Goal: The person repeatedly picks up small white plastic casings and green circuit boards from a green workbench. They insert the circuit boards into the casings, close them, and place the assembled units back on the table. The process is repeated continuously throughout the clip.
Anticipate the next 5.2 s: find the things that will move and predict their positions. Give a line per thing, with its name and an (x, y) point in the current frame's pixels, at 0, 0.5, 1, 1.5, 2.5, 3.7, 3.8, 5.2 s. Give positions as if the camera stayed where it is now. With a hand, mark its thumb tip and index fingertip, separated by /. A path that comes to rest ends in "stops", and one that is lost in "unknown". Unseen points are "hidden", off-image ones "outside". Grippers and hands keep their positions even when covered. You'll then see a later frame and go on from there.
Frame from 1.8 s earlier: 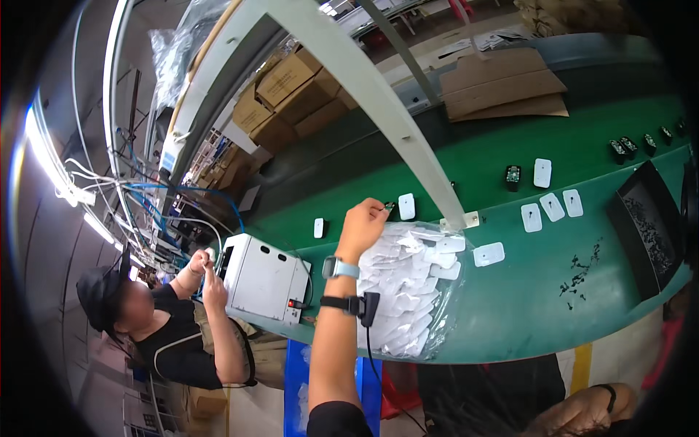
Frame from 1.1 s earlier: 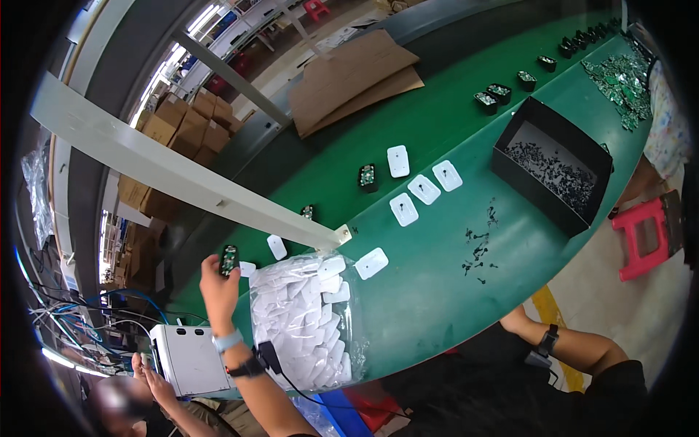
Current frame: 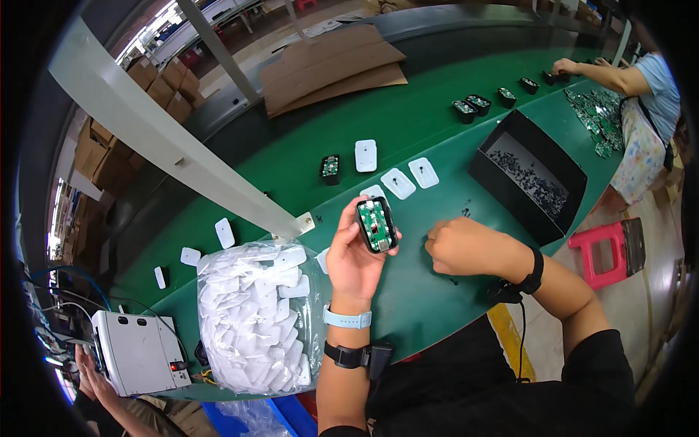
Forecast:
black casing with green circuit board: (376, 224) (357, 221) (395, 230) (395, 233) (395, 233) (395, 233) (395, 233) (387, 236)
white plastic cover: (324, 260) (324, 260) (324, 260) (341, 249) (358, 235) (374, 220) (374, 220) (410, 175)
small black plastic pin: hidden hidden hidden hidden hidden (381, 220) (380, 220) (407, 175)
left hand: (351, 225)/(363, 196) (346, 225)/(353, 196) (399, 236)/(389, 221) (335, 254)/(324, 233) (360, 241)/(357, 230) (380, 232)/(365, 212) (380, 233)/(366, 212) (396, 252)/(374, 232)
right hand: (440, 260)/(444, 254) (407, 214)/(407, 209) (402, 198)/(399, 200) (398, 202)/(395, 204) (393, 232)/(389, 227) (391, 223)/(389, 216) (391, 223)/(389, 216) (420, 184)/(385, 157)

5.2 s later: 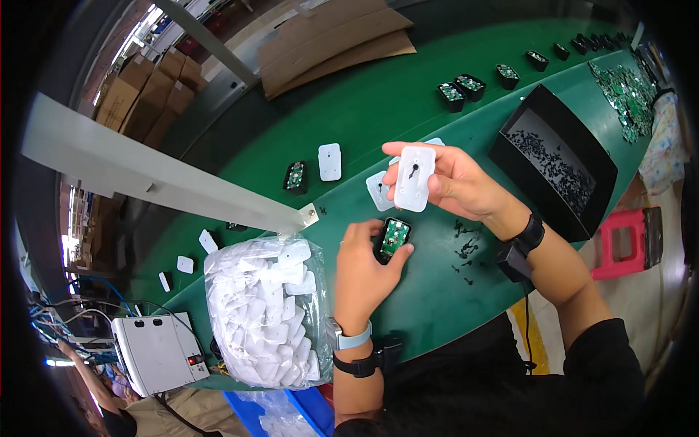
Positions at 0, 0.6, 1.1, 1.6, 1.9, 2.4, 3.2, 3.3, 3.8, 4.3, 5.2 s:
black casing with green circuit board: (392, 239) (366, 227) (364, 221) (377, 256) (399, 262) (390, 252) (375, 217) (374, 217) (372, 208) (368, 217) hidden
white plastic cover: (414, 178) (420, 189) (390, 213) (415, 183) (415, 185) (416, 184) (389, 214) (390, 215) (388, 214) (382, 219) (333, 151)
small black plastic pin: (414, 170) (417, 181) (391, 215) (413, 175) (413, 179) (413, 176) hidden hidden hidden hidden hidden
left hand: (406, 249)/(381, 228) (362, 233)/(371, 201) (362, 234)/(351, 206) (347, 260)/(372, 216) (370, 279)/(396, 223) (361, 258)/(381, 213) (376, 239)/(347, 205) (375, 238)/(348, 205) (377, 231)/(350, 200) (375, 224)/(355, 195) (344, 239)/(332, 224)
right hand: (428, 184)/(388, 148) (434, 199)/(391, 160) (399, 242)/(374, 186) (434, 191)/(391, 152) (435, 192)/(390, 152) (433, 191)/(390, 154) (393, 257)/(371, 192) (392, 256)/(371, 192) (389, 239)/(378, 195) (391, 228)/(372, 200) (385, 157)/(386, 147)

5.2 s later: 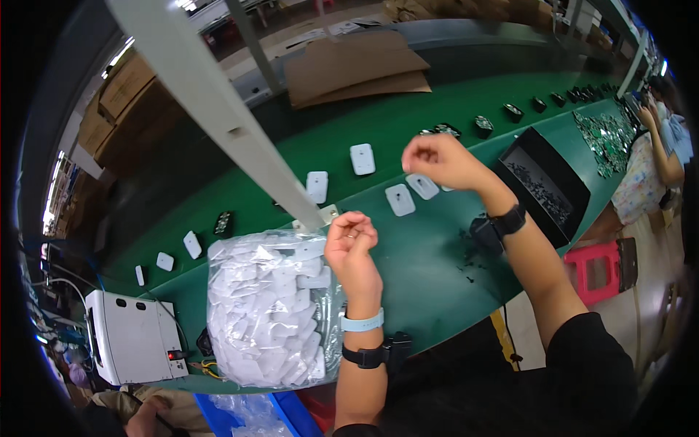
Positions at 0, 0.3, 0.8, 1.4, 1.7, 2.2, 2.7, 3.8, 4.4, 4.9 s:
black casing with green circuit board: (224, 223) (224, 223) (224, 223) (224, 223) (224, 223) (224, 223) (224, 223) (224, 223) (202, 229) (195, 236)
white plastic cover: hidden hidden hidden (312, 257) (389, 224) (408, 228) (408, 227) (433, 243) (419, 215) (429, 209)
small black plastic pin: hidden hidden hidden hidden hidden (429, 215) hidden (440, 238) (425, 207) (438, 201)
left hand: (369, 232)/(362, 216) (382, 243)/(373, 237) (329, 286)/(308, 270) (318, 261)/(312, 256) (399, 231)/(386, 206) (426, 232)/(415, 209) (426, 232)/(417, 210) (434, 246)/(437, 234) (210, 231)/(193, 224) (198, 244)/(189, 239)
right hand: (407, 170)/(408, 163) (460, 222)/(457, 222) (462, 239)/(460, 240) (442, 229)/(440, 229) (440, 229)/(438, 223) (435, 219)/(438, 212) (435, 220)/(440, 214) (450, 259)/(422, 231) (436, 213)/(433, 212) (443, 205)/(454, 206)

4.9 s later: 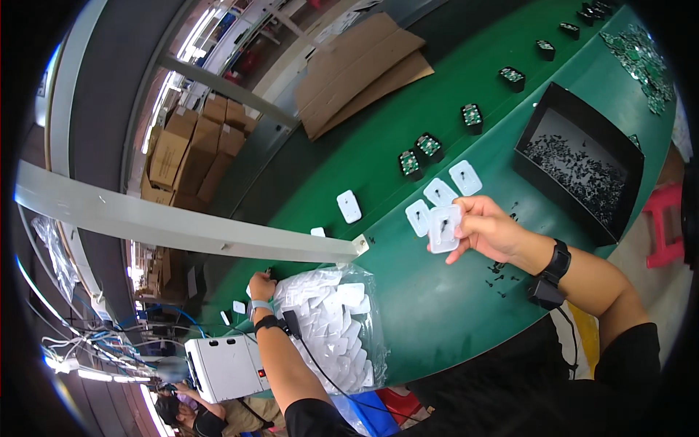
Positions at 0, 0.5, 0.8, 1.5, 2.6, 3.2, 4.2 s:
black casing with green circuit board: (269, 273) (323, 326) (420, 280) (410, 286) hidden hidden hidden
white plastic cover: (443, 228) (441, 235) (431, 248) (422, 273) (361, 195) (372, 203) (372, 203)
small black plastic pin: (443, 225) (438, 231) (428, 245) hidden hidden hidden hidden
left hand: (273, 279)/(264, 276) (315, 337)/(305, 317) (416, 293)/(387, 267) (415, 293)/(392, 267) (356, 188)/(354, 178) (370, 330)/(368, 325) (357, 279)/(352, 276)
right hand: (451, 226)/(463, 226) (445, 233)/(462, 235) (436, 251)/(449, 248) (435, 296)/(415, 269) (469, 214)/(468, 215) (499, 276)/(498, 274) (481, 277)/(481, 273)

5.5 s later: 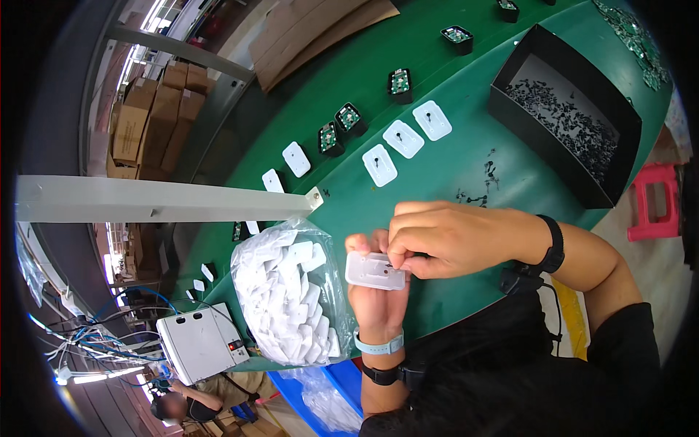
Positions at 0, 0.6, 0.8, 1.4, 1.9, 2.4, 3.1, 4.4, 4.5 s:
black casing with green circuit board: (239, 231) (239, 231) (239, 231) (239, 231) (239, 231) (239, 231) (239, 231) (236, 297) (249, 302)
white plastic cover: (375, 271) (389, 268) (389, 266) (392, 269) (398, 250) (392, 249) (407, 247) (407, 209) (405, 215)
small black plastic pin: (388, 269) (393, 267) (395, 266) (401, 264) (399, 257) (398, 249) (407, 242) (405, 202) (403, 207)
left hand: (365, 253)/(367, 251) (380, 245)/(381, 247) (381, 243)/(382, 245) (381, 248)/(377, 245) (400, 252)/(392, 240) (390, 251)/(388, 240) (367, 296)/(369, 266) (218, 301)/(219, 278) (231, 310)/(235, 285)
right hand: (409, 268)/(409, 263) (417, 268)/(419, 262) (417, 266)/(422, 259) (414, 269)/(390, 240) (414, 259)/(398, 231) (412, 254)/(394, 230) (424, 257)/(381, 218) (418, 218)/(381, 182) (414, 223)/(375, 188)

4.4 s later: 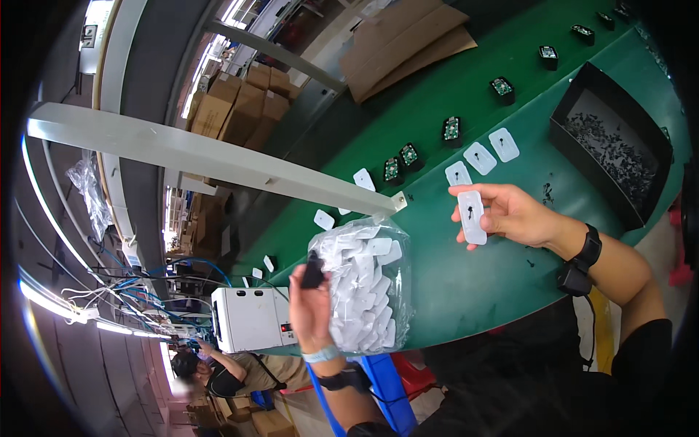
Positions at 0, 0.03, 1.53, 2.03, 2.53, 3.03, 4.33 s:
black casing with green circuit board: (313, 271) (326, 276) (447, 245) (448, 247) (338, 263) hidden hidden
white plastic cover: (471, 216) (468, 221) (474, 227) (469, 225) (334, 275) (304, 238) (293, 248)
left hand: (292, 274)/(297, 256) (304, 283)/(311, 263) (449, 256)/(429, 228) (445, 251)/(422, 229) (342, 274)/(328, 255) (306, 236)/(301, 231) (393, 289)/(387, 282)
right hand: (478, 223)/(453, 193) (474, 227)/(448, 197) (467, 267)/(454, 224) (470, 251)/(457, 230) (477, 268)/(459, 252) (491, 231)/(479, 218) (494, 199)/(493, 196)

